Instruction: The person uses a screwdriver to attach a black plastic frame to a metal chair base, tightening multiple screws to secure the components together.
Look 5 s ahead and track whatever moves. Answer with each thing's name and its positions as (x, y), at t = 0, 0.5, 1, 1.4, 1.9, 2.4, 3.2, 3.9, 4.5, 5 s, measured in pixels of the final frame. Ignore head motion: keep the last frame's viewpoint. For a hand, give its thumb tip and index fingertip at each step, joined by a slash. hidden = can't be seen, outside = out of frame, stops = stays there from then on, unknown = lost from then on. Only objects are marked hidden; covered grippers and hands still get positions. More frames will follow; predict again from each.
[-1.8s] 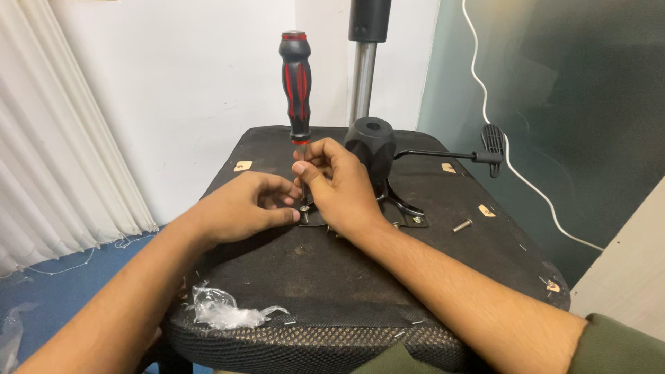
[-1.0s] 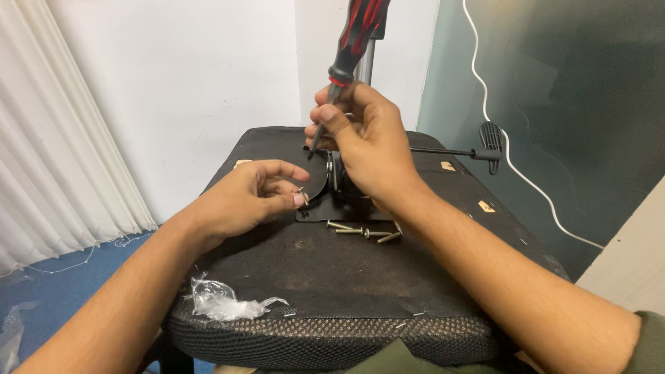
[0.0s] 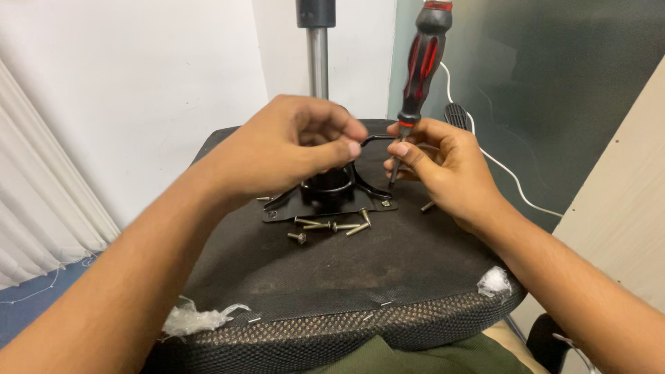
red and black screwdriver: (415, 99) (411, 123) (406, 128) (407, 128) (409, 125) (407, 126) (405, 129) stops
left hand: (350, 153)/(353, 144) (417, 72)/(390, 36) (421, 89)/(422, 58) (433, 101)/(417, 79) (421, 93)/(425, 52) (429, 86)/(416, 42) (434, 89)/(429, 62) (433, 103)/(403, 64) (429, 94)/(411, 58) (438, 83)/(429, 62)
right hand: (398, 145)/(388, 135) (395, 168)/(386, 158) (393, 171)/(385, 163) (390, 167)/(397, 166) (395, 162)/(387, 165) (387, 168)/(394, 172) (387, 172)/(392, 174) (387, 174)/(387, 171) (388, 175)/(391, 176) (388, 175)/(386, 174)

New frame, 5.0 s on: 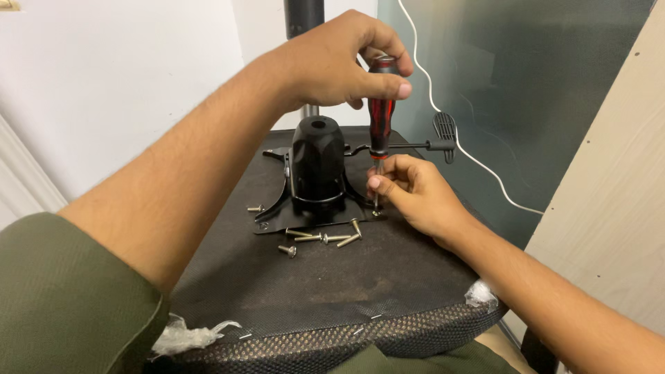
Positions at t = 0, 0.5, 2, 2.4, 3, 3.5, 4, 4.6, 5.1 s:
left hand: (413, 90)/(404, 70) (401, 102)/(411, 75) (395, 62)/(378, 31) (390, 80)/(361, 60) (400, 71)/(389, 40) (400, 66)/(385, 41) (393, 83)/(371, 63) (399, 77)/(377, 56) (398, 73)/(380, 44)

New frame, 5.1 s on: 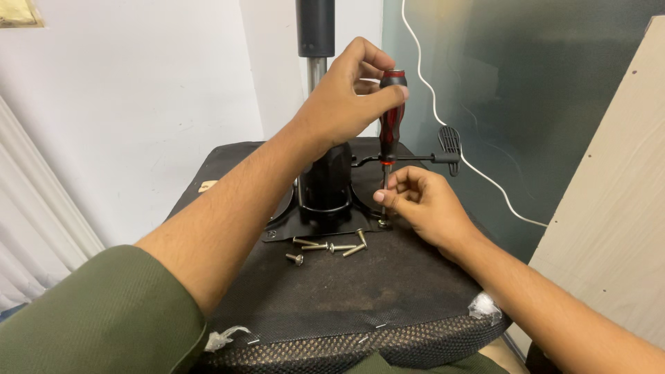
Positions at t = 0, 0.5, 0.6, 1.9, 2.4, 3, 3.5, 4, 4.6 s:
left hand: (408, 89)/(391, 61) (394, 98)/(396, 60) (391, 102)/(398, 64) (401, 93)/(400, 64) (411, 100)/(412, 61) (421, 109)/(406, 74) (425, 94)/(403, 69) (431, 99)/(417, 68) (428, 89)/(407, 67)

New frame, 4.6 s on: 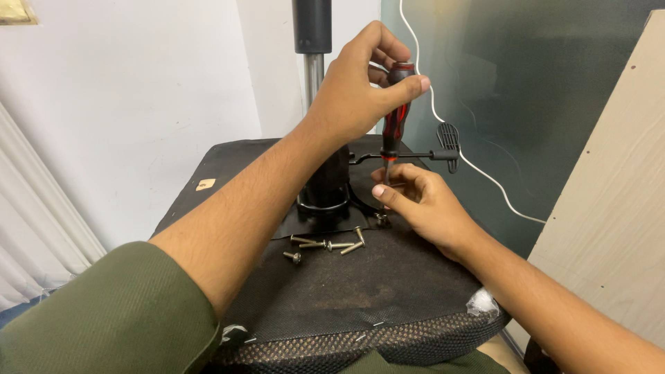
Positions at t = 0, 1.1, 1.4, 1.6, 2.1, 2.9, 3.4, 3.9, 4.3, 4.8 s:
left hand: (424, 83)/(403, 62) (418, 79)/(413, 72) (418, 88)/(412, 58) (430, 85)/(411, 60) (403, 85)/(408, 44) (405, 100)/(409, 39) (411, 96)/(398, 55) (407, 94)/(395, 55) (421, 109)/(409, 93) (418, 117)/(407, 88)

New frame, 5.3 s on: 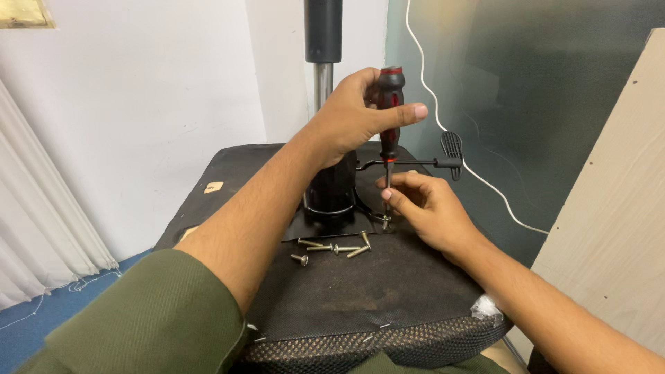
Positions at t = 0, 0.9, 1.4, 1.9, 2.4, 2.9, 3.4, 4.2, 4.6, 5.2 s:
red and black screwdriver: (390, 140) (404, 141) (395, 140) (398, 140) (401, 139) (400, 141) (401, 138) (395, 138) stops
left hand: (419, 116)/(396, 96) (405, 110)/(410, 82) (419, 115)/(394, 88) (416, 108)/(404, 89) (417, 108)/(410, 78) (424, 100)/(416, 85) (417, 106)/(412, 73) (419, 103)/(406, 105) (417, 111)/(407, 95) (419, 96)/(422, 90)

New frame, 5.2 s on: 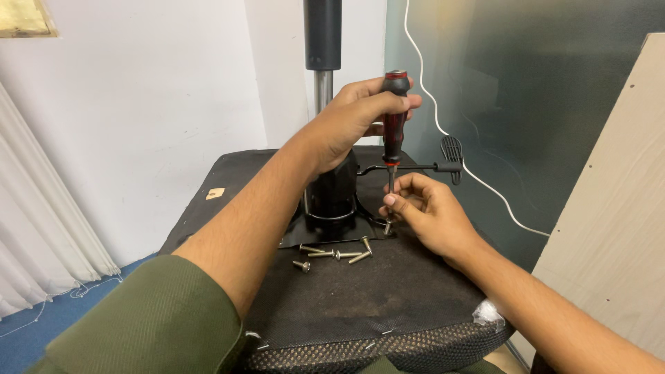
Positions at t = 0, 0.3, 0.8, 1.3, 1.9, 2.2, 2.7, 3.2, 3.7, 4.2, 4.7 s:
red and black screwdriver: (393, 143) (398, 142) (437, 136) (428, 137) (432, 138) (430, 140) (429, 139) (423, 137) (425, 137) (417, 137) (358, 95)
silver screw with washer: (388, 226) (388, 225) (384, 225) (384, 223) (385, 221) (386, 222) (388, 219) (393, 220) (392, 224) (387, 252) (382, 248)
long silver screw: (359, 257) (359, 257) (359, 257) (359, 257) (372, 261) (379, 273) stops
left hand: (417, 99)/(420, 93) (418, 119)/(408, 106) (389, 156)/(395, 138) (383, 228)/(392, 219) (391, 224)/(387, 213) (392, 229)/(374, 227) (393, 229)/(378, 226) (393, 228)/(381, 225) (392, 234)/(382, 230) (379, 252)/(369, 247) (304, 112)/(294, 94)
right hand: (387, 197)/(387, 197) (391, 195)/(385, 191) (405, 183)/(396, 177) (404, 187)/(396, 182) (404, 187)/(395, 182) (404, 186)/(395, 181) (409, 185)/(401, 180) (411, 185)/(404, 179) (410, 187)/(403, 180) (406, 190)/(397, 179) (366, 164)/(352, 154)

